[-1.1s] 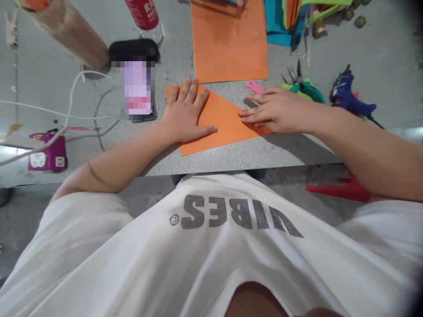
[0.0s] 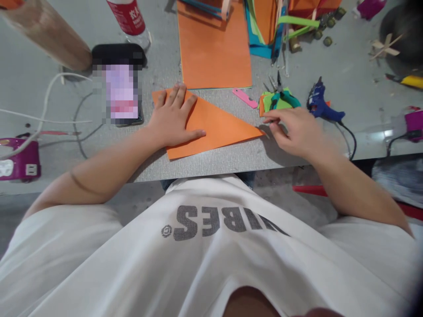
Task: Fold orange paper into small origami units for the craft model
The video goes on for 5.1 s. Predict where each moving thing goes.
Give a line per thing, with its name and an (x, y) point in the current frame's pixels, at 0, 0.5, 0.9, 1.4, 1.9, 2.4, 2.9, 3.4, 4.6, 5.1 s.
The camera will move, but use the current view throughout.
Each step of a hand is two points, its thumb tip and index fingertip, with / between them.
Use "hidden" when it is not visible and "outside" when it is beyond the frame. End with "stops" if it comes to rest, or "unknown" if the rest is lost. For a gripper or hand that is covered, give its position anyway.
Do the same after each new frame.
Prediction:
folded orange paper sheet: (206, 126) (213, 151) (211, 111) (210, 94) (217, 132) (222, 127) (240, 109) (221, 114) (187, 87) (207, 78)
left hand: (207, 135)/(199, 96) (209, 155)/(213, 116) (203, 117)/(177, 65) (195, 105)/(167, 69) (190, 128)/(187, 117) (246, 152)/(268, 131) (245, 73)/(239, 85) (225, 74)/(226, 72) (166, 100)/(146, 101) (153, 98)/(141, 56)
right hand: (272, 125)/(260, 120) (221, 135)/(212, 133) (222, 103)/(219, 92) (231, 85)/(238, 75) (211, 130)/(205, 121) unknown

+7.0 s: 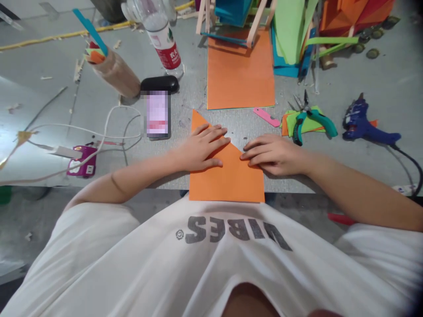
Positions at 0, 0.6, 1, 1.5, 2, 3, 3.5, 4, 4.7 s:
folded orange paper sheet: (223, 169) (226, 171) (224, 170) (222, 168) (227, 166) (231, 182) (229, 169) (226, 155) (222, 152)
left hand: (223, 165)/(230, 141) (228, 168)/(229, 135) (223, 152)/(214, 120) (219, 146)/(211, 114) (219, 144)/(209, 112) (199, 180)/(211, 174) (209, 191)/(213, 189) (202, 171)/(201, 174) (205, 167)/(205, 165)
right hand: (254, 161)/(249, 169) (242, 165)/(228, 156) (242, 165)/(228, 156) (236, 181)/(220, 156) (227, 152)/(219, 140) (275, 186)/(258, 184) (270, 180)/(266, 181) (260, 157)/(262, 158) (252, 155)/(261, 155)

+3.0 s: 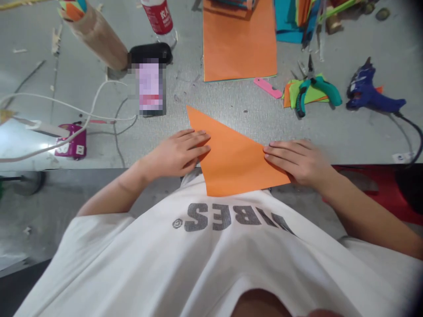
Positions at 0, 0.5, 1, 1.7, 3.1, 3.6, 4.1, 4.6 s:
folded orange paper sheet: (231, 158) (229, 145) (226, 129) (222, 127) (220, 127) (216, 128) stops
left hand: (198, 157)/(210, 151) (208, 167)/(213, 167) (201, 147)/(200, 151) (204, 143)/(204, 142) unknown
right hand: (276, 161)/(259, 159) (272, 153)/(268, 156) (262, 129)/(263, 133) (253, 130)/(261, 131) (256, 132)/(269, 106) (224, 170)/(216, 143) (219, 171)/(213, 143) (219, 171)/(212, 145)

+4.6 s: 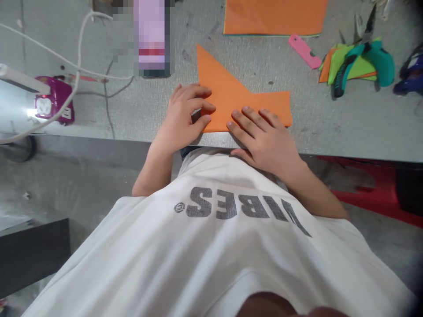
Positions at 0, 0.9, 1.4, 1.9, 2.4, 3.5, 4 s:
folded orange paper sheet: (231, 102) (232, 102) (230, 101) (231, 100) (231, 100) (246, 110) (248, 110)
left hand: (209, 117)/(216, 114) (211, 125)/(218, 112) (212, 129)/(216, 116) (212, 132)/(216, 118) (215, 132)/(217, 116) (258, 127)/(247, 105) (255, 129)/(252, 95)
right hand: (229, 153)/(224, 122) (227, 153)/(219, 123) (219, 159)/(214, 126) (220, 160)/(210, 132) (227, 160)/(219, 129) (276, 115)/(300, 90) (277, 116)/(294, 95)

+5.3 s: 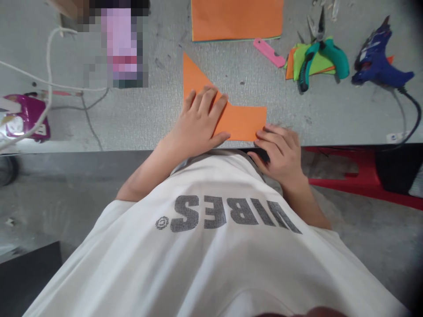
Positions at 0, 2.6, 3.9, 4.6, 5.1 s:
folded orange paper sheet: (226, 116) (213, 99) (215, 106) stops
pink utility knife: (269, 53) (269, 53) (239, 58) (237, 74) (238, 94)
left hand: (232, 134)/(232, 98) (221, 122)/(228, 88) (217, 133)/(234, 98) (220, 134)/(217, 105) (218, 136)/(229, 90)

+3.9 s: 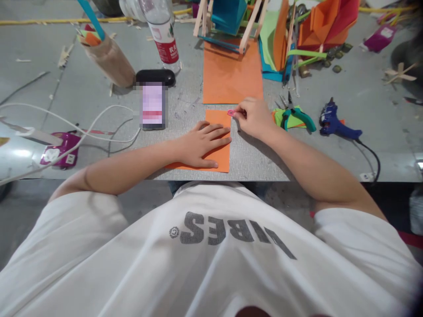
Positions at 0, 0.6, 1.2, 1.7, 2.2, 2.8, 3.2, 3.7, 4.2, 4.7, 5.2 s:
pink utility knife: (235, 114) (234, 123) (235, 138) (233, 146) (228, 157) (229, 161) (229, 172) (240, 142) (232, 163) (230, 176) (230, 157)
left hand: (219, 167)/(232, 141) (221, 169)/(219, 145) (220, 171)/(228, 135) (222, 171)/(231, 133) (220, 168)/(230, 133) (220, 168)/(230, 132) (220, 169)/(231, 132) (222, 169)/(229, 131) (221, 170)/(229, 130) (221, 170)/(230, 131) (221, 168)/(225, 125)
right hand: (229, 111)/(232, 118) (234, 123)/(233, 126) (235, 139)/(238, 143) (233, 144)/(230, 148) (228, 153)/(228, 159) (228, 158)/(232, 163) (230, 169)/(235, 175) (233, 148)/(234, 152) (232, 165)/(236, 170) (231, 174)/(233, 182) (228, 159)/(237, 161)

